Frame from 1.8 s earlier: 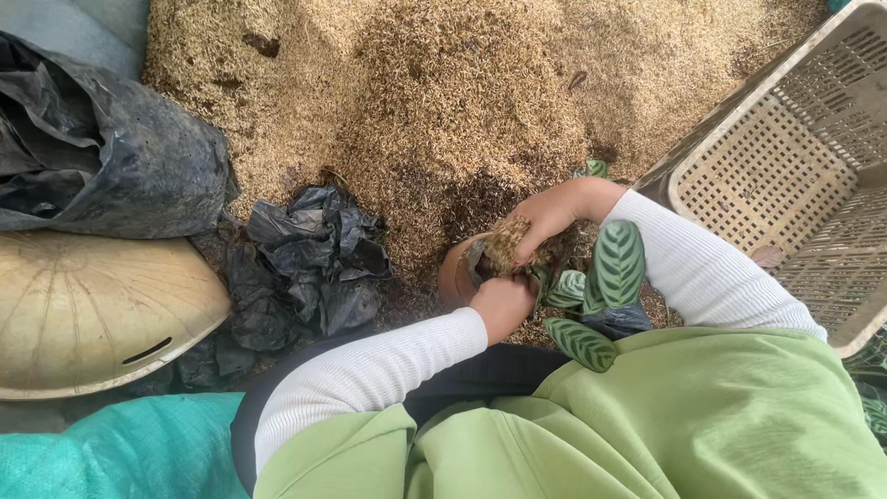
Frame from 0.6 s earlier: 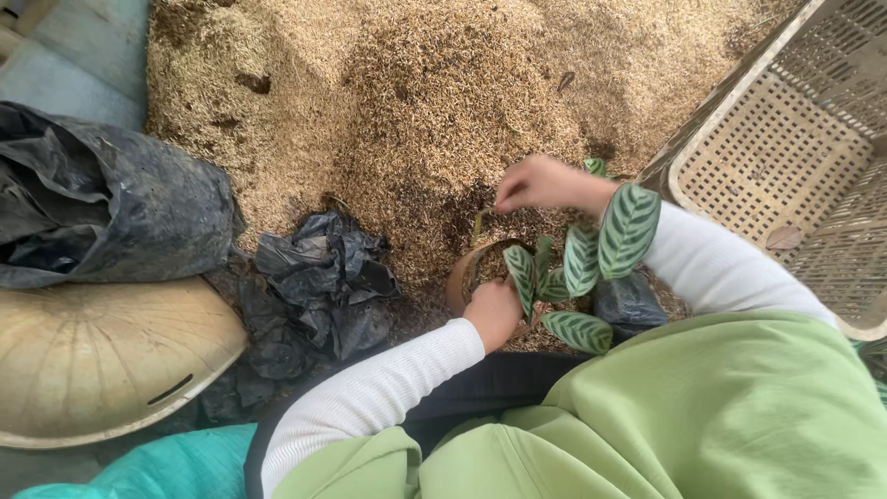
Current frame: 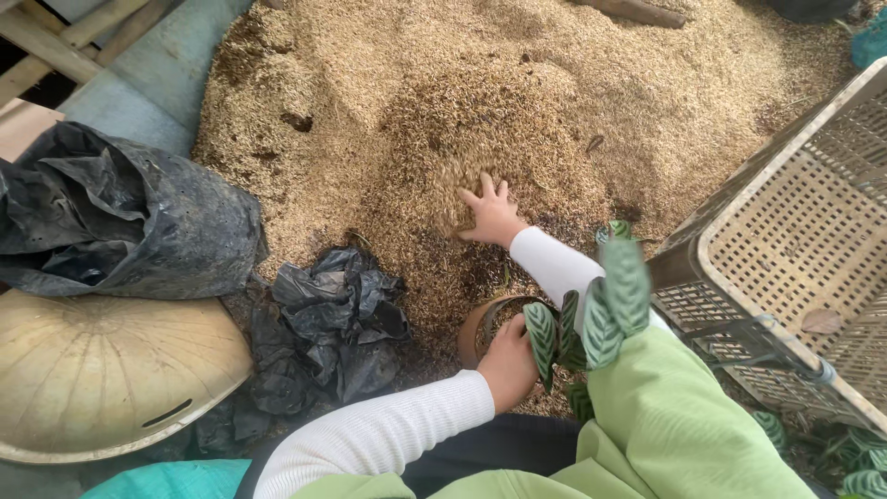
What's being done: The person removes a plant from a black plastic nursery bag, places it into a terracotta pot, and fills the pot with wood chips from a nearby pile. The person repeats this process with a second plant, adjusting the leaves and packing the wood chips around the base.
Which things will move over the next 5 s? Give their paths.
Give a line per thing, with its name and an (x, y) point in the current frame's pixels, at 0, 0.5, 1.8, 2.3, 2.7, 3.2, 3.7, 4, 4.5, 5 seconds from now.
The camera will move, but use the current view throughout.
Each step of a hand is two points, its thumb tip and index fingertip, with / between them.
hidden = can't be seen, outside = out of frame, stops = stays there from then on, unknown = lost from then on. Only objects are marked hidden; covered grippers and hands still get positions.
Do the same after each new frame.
plant with striped green leaves: (575, 335) (584, 335) (530, 292) (531, 288) (537, 288) (570, 317) (548, 294) (540, 299) (531, 320) (520, 317)
left hand: (537, 354)/(550, 333) (539, 372)/(545, 358) (528, 331)/(520, 325) (526, 331)/(522, 324) (528, 336)/(526, 324) (529, 358)/(530, 343) (530, 348)/(523, 327) (525, 347)/(521, 328) (503, 361)/(517, 333) (498, 356)/(504, 352)
right hand: (463, 237)/(460, 193) (529, 279)/(502, 248) (559, 374)/(552, 336) (561, 362)/(544, 350) (561, 313)/(553, 297) (528, 333)/(520, 303) (560, 364)/(549, 332) (547, 355)/(536, 339) (554, 367)/(534, 343) (564, 358)/(554, 351)

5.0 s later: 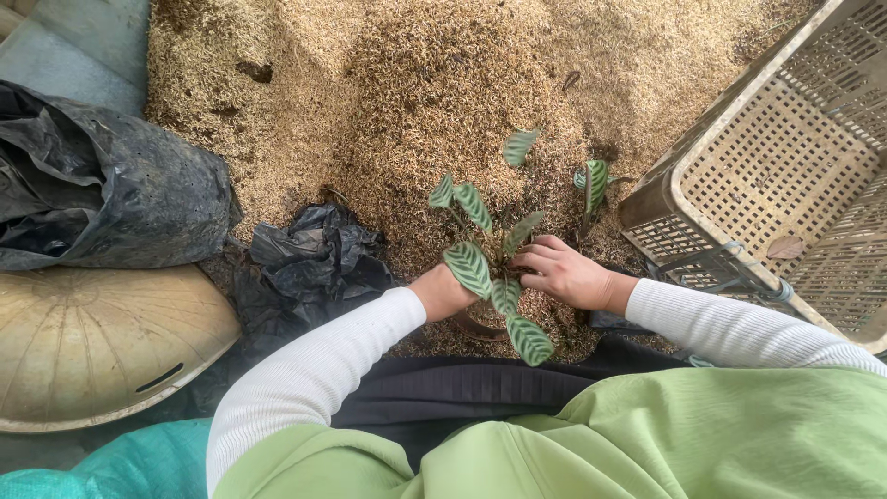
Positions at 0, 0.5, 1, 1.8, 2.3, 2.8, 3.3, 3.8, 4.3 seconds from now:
plant with striped green leaves: (496, 252) (503, 246) (513, 230) (514, 238) (517, 237) (507, 245) (521, 243) (537, 250) (536, 264)
left hand: (476, 291)/(482, 287) (486, 290)/(498, 246) (504, 277)/(503, 267) (487, 276)/(493, 266) (488, 275)/(496, 265) (508, 284)/(509, 256) (502, 286)/(512, 259) (507, 285)/(518, 268) (495, 290)/(501, 283)
right hand: (539, 288)/(529, 282) (526, 299)/(517, 252) (524, 278)/(539, 260) (533, 289)/(541, 277) (528, 271)/(525, 261) (531, 293)/(524, 272) (464, 167)/(473, 131) (494, 173)/(486, 170) (501, 269)/(470, 247)

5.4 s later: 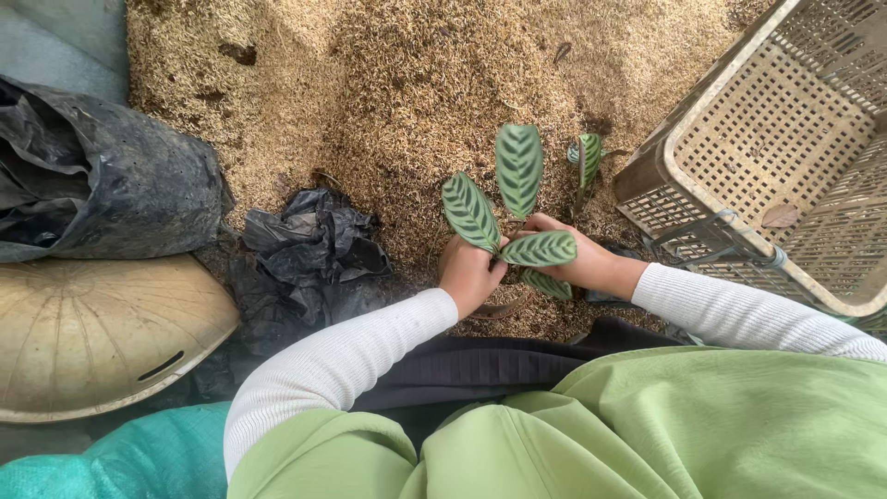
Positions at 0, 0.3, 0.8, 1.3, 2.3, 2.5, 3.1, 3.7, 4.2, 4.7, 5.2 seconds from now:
left hand: (504, 260)/(506, 247) (503, 260)/(505, 247) (498, 261)/(501, 247) (493, 270)/(502, 247) (502, 253)/(499, 246) (506, 258)/(500, 251) (495, 276)/(498, 257) (474, 287)/(483, 266) (480, 281)/(488, 277) (484, 269)/(493, 239) (486, 285)/(490, 253)
right hand: (528, 269)/(510, 241) (526, 251)/(502, 243) (547, 299)/(528, 278) (509, 221)/(502, 207) (526, 274)/(516, 246) (526, 278)/(521, 258) (519, 274)/(510, 260) (542, 289)/(525, 269) (545, 287)/(524, 273) (531, 262)/(511, 237) (537, 274)/(532, 252)

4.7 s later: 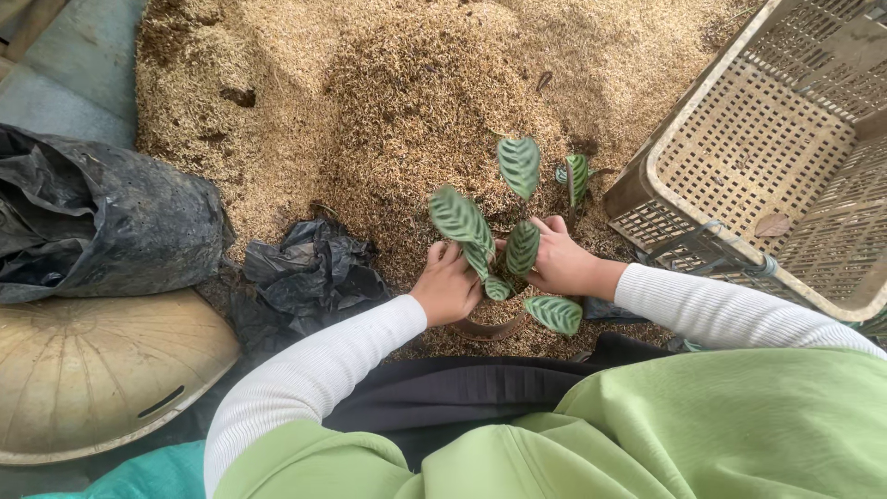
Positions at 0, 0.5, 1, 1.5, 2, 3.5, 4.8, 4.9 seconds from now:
left hand: (478, 285)/(486, 255) (481, 301)/(483, 269) (473, 292)/(480, 286) (475, 288)/(481, 272) (474, 296)/(488, 290) (480, 292)/(492, 247) (494, 309)/(489, 289) (498, 316)/(503, 299)
right hand: (524, 276)/(503, 252) (530, 287)/(523, 266) (535, 296)/(527, 270) (530, 281)/(515, 265) (552, 259)/(527, 249) (518, 243)/(493, 238) (532, 291)/(537, 265) (536, 275)/(537, 262)

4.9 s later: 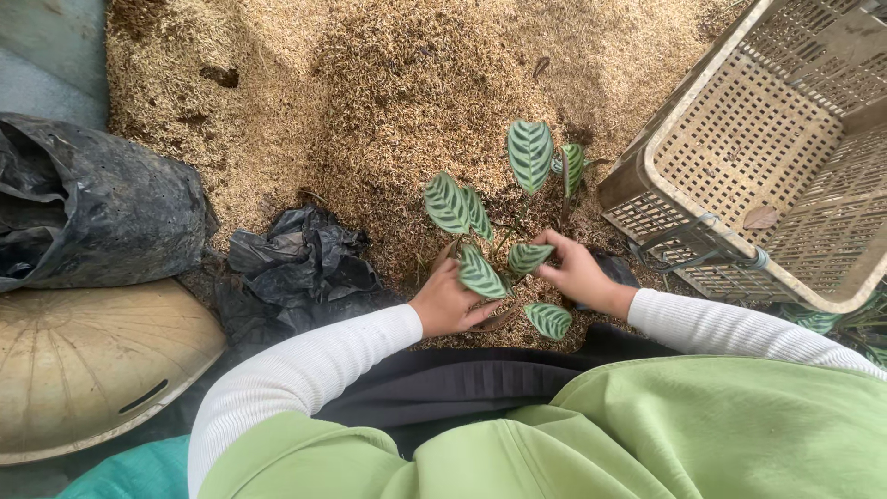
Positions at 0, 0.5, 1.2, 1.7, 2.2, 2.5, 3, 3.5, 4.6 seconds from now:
left hand: (492, 309)/(498, 291) (474, 295)/(490, 263) (472, 281)/(472, 240) (466, 309)/(471, 292) (470, 294)/(486, 273) (471, 292)/(483, 280) (458, 277)/(470, 248) (470, 276)/(482, 246) (466, 288)/(471, 279)
right hand: (531, 267)/(531, 253) (535, 289)/(511, 259) (523, 268)/(497, 244) (533, 292)/(519, 282) (528, 291)/(505, 269) (526, 292)/(502, 278) (525, 265)/(513, 246) (518, 258)/(515, 258) (517, 288)/(502, 268)

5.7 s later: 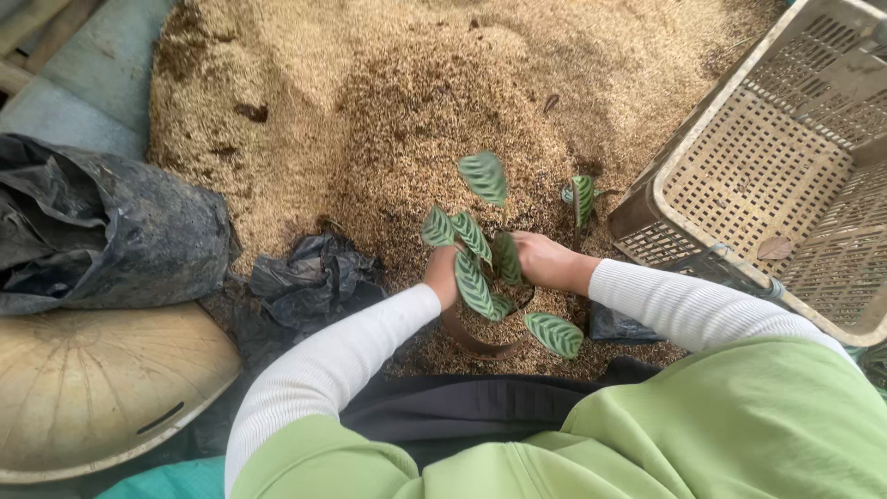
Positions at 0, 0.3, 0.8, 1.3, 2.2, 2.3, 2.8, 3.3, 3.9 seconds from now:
left hand: (465, 247)/(476, 260) (468, 312)/(483, 285) (475, 316)/(487, 307) (478, 308)/(490, 301) (475, 307)/(483, 296) (468, 296)/(483, 276) (474, 296)/(483, 269) (469, 294)/(476, 292) (495, 257)/(487, 245)
right hand: (509, 262)/(495, 264) (543, 304)/(529, 291) (548, 314)/(519, 300) (536, 312)/(514, 295) (540, 312)/(521, 289) (542, 305)/(519, 271) (530, 281)/(518, 268) (545, 294)/(525, 281) (520, 213)/(516, 199)

